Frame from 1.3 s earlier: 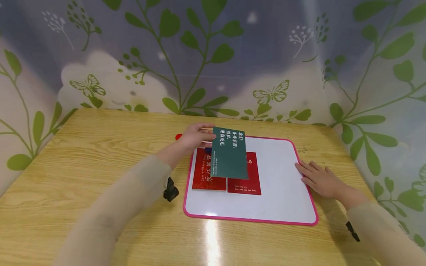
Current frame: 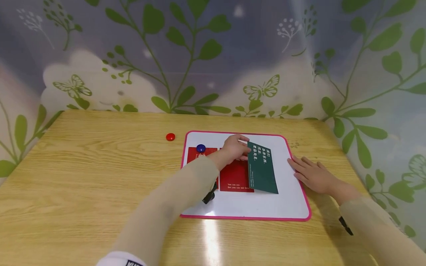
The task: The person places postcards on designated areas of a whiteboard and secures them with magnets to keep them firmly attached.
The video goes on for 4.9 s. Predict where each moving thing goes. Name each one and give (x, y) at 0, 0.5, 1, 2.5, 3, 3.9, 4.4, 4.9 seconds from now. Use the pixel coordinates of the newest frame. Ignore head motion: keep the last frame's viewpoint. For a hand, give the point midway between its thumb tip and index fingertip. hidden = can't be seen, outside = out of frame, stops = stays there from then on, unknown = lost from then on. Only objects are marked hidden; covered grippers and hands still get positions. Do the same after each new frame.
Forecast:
dark green postcard: (262, 168) (268, 170) stops
left hand: (249, 144) (253, 148) (253, 147) (202, 130) (178, 132) (173, 137) stops

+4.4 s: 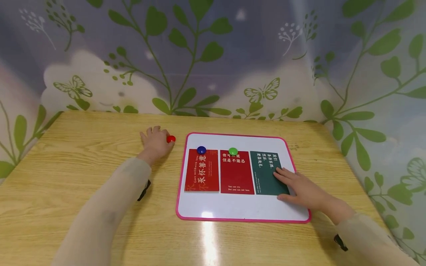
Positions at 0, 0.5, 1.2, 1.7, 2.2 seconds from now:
red round magnet: (171, 139) (170, 138) (197, 132) (235, 137) hidden
left hand: (173, 140) (172, 139) (198, 133) (235, 138) unknown

